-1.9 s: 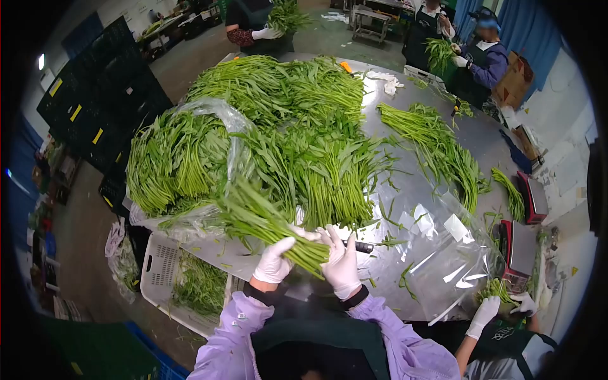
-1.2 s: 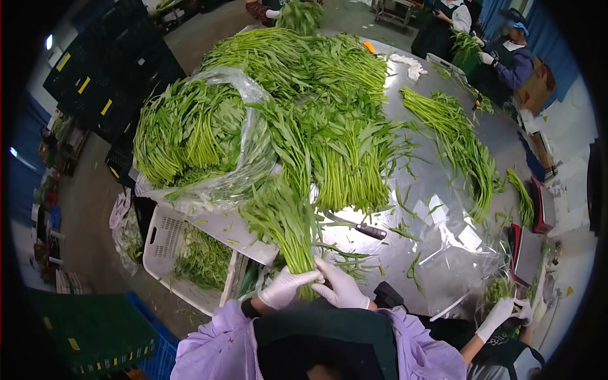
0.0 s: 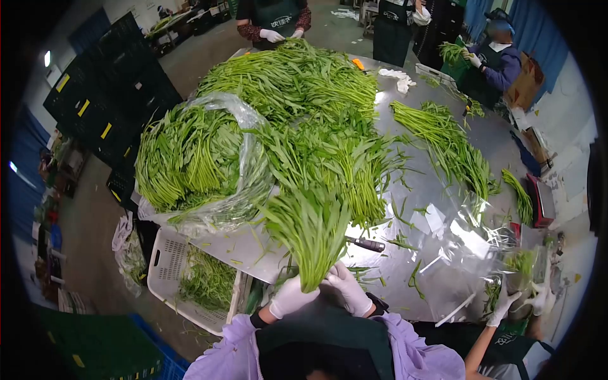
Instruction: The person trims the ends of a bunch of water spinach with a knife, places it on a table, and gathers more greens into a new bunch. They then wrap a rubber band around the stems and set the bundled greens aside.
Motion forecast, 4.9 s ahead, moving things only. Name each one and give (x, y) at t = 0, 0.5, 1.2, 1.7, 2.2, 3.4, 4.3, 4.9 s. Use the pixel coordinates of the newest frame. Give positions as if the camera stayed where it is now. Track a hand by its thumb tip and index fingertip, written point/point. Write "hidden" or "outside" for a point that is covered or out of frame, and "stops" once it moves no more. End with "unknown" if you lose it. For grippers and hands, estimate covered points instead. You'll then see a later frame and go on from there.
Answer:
bunch of water spinach: (310, 237) (347, 237) (306, 250) (310, 256) (339, 266) (483, 192) (476, 181) (476, 181)
left hand: (321, 290)/(320, 280) (322, 296)/(324, 274) (267, 188)/(306, 183) (281, 187)/(304, 179) (245, 187)/(250, 176) (270, 235)/(265, 228) (307, 257)/(311, 241) (250, 245)/(250, 232)
right hand: (327, 276)/(322, 257) (333, 267)/(327, 262) (356, 270)/(358, 252) (356, 278)/(359, 259) (390, 276)/(392, 267) (490, 196)/(499, 194) (364, 254)/(366, 247) (336, 222)/(339, 209)

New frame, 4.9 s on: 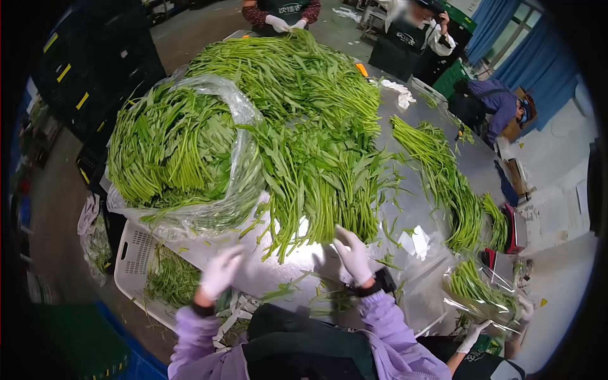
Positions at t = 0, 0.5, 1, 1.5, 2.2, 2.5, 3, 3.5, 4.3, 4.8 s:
bunch of water spinach: (318, 204) (322, 184) (324, 177) (286, 206) (214, 193) (227, 214) (261, 223) (281, 235) (280, 251) (284, 252)
left hand: (241, 263)/(241, 248) (310, 218)/(311, 215) (332, 205)/(327, 203) (271, 226)/(286, 226) (197, 246)/(218, 228) (217, 256)/(245, 246) (272, 275)/(272, 264) (294, 275)/(298, 266) (282, 285)/(296, 277) (281, 280)/(295, 274)
right hand: (335, 243)/(339, 229) (328, 230)/(343, 215) (318, 221)/(329, 212) (304, 240)/(302, 231) (341, 199)/(343, 187) (296, 250)/(289, 243) (271, 283)/(275, 263) (294, 287)/(296, 275) (302, 277)/(303, 278) (300, 276)/(300, 269)

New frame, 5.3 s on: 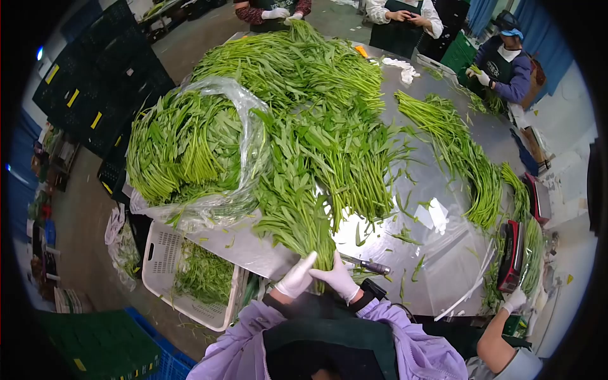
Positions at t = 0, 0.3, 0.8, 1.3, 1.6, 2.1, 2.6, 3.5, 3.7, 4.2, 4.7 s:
bunch of water spinach: (304, 226) (314, 229) (278, 273) (260, 308) (240, 319) (193, 326) (195, 328) (183, 278) (206, 277) (241, 254) (219, 276)
dark-handled knife: (365, 264) (365, 264) (357, 261) (349, 258) (356, 249) (220, 300) (195, 299) (333, 240) stops
left hand: (311, 254)/(321, 245) (330, 269)/(325, 252) (327, 279)/(350, 260) (275, 301)/(276, 280) (250, 322)/(258, 296) (200, 336)/(215, 318) (196, 319)/(197, 309) (141, 252)/(148, 243) (151, 239)/(159, 225) (211, 232)/(198, 209) (187, 252)/(181, 240)
right hand: (312, 269)/(323, 245) (331, 262)/(324, 257) (330, 292)/(318, 275) (362, 273)/(363, 257) (348, 271)/(344, 264) (214, 297)/(203, 294) (189, 298)/(182, 295) (220, 310)/(219, 264) (228, 318)/(215, 281) (262, 288)/(256, 279) (245, 312)/(242, 313)

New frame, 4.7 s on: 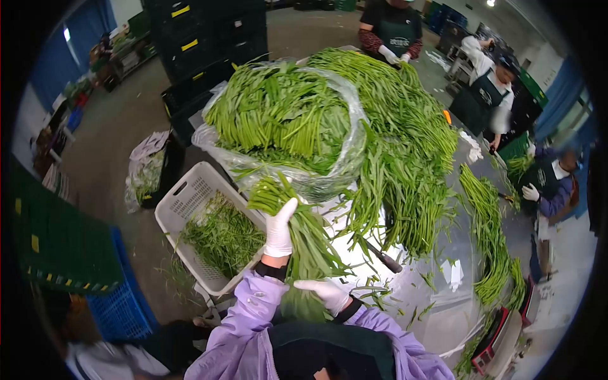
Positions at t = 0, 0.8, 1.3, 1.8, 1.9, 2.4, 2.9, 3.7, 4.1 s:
bunch of water spinach: (302, 237) (356, 219) (346, 211) (327, 253) (328, 254) (318, 246) (327, 253) (303, 264) (311, 267)
left hand: (294, 201)/(289, 188) (305, 288)/(309, 281) (343, 249)/(358, 247) (321, 257)/(332, 257) (325, 259)/(333, 257) (303, 267)/(312, 252) (306, 278)/(316, 259) (286, 290)/(300, 272) (302, 293)/(314, 280)
right hand: (299, 282)/(291, 283) (380, 215)/(379, 205) (378, 203)/(371, 190) (336, 295)/(331, 276) (334, 297)/(331, 279) (350, 280)/(347, 281) (350, 268)/(328, 255) (418, 261)/(414, 262) (333, 284)/(336, 273)

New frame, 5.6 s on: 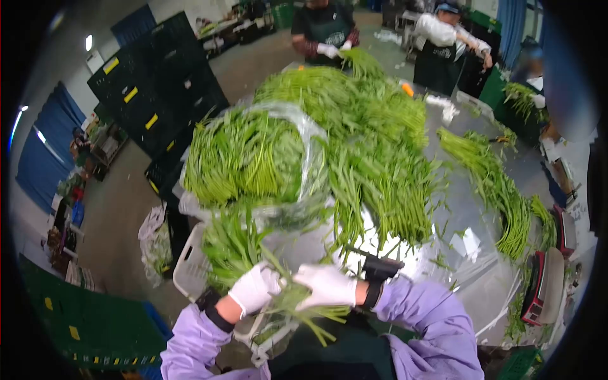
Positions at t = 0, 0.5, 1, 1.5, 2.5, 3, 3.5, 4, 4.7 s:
bunch of water spinach: (261, 275) (262, 274) (254, 265) (290, 275) (301, 285) (296, 289) (299, 297) (294, 308) (299, 311)
left hand: (275, 286)/(280, 281) (272, 278)/(287, 265) (257, 281)/(260, 263) (288, 294)/(288, 277) (289, 304)/(294, 289) (299, 305)/(301, 294) (302, 316)/(307, 300) (283, 330)/(293, 316) (280, 342)/(298, 324)
right hand: (298, 306)/(298, 281) (305, 289)/(300, 280) (412, 247)/(405, 252) (311, 268)/(319, 242) (340, 247)/(335, 254) (326, 264)/(332, 253) (327, 289)/(323, 278) (371, 245)/(365, 257) (321, 290)/(306, 283)

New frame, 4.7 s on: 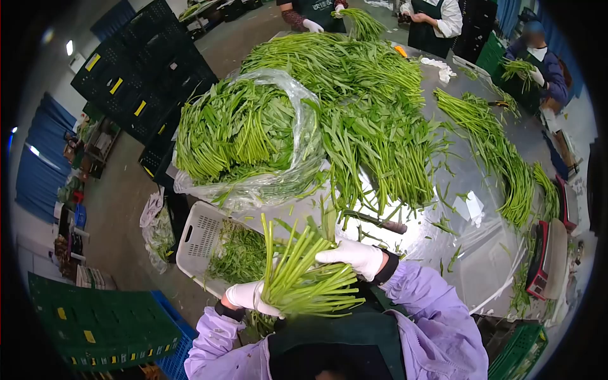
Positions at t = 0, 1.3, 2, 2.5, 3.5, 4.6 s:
bunch of water spinach: (296, 283) (299, 282) (288, 286) (280, 269) (273, 267) (274, 270)
left hand: (280, 318)/(297, 297) (291, 308)/(303, 288) (281, 309)/(292, 286) (280, 297)/(287, 277) (265, 291)/(275, 269) (267, 292)/(276, 271)
right hand: (316, 259)/(302, 251) (335, 267)/(338, 263) (389, 203)/(387, 204) (379, 227)/(372, 226) (385, 205)/(377, 215) (318, 253)/(316, 237)

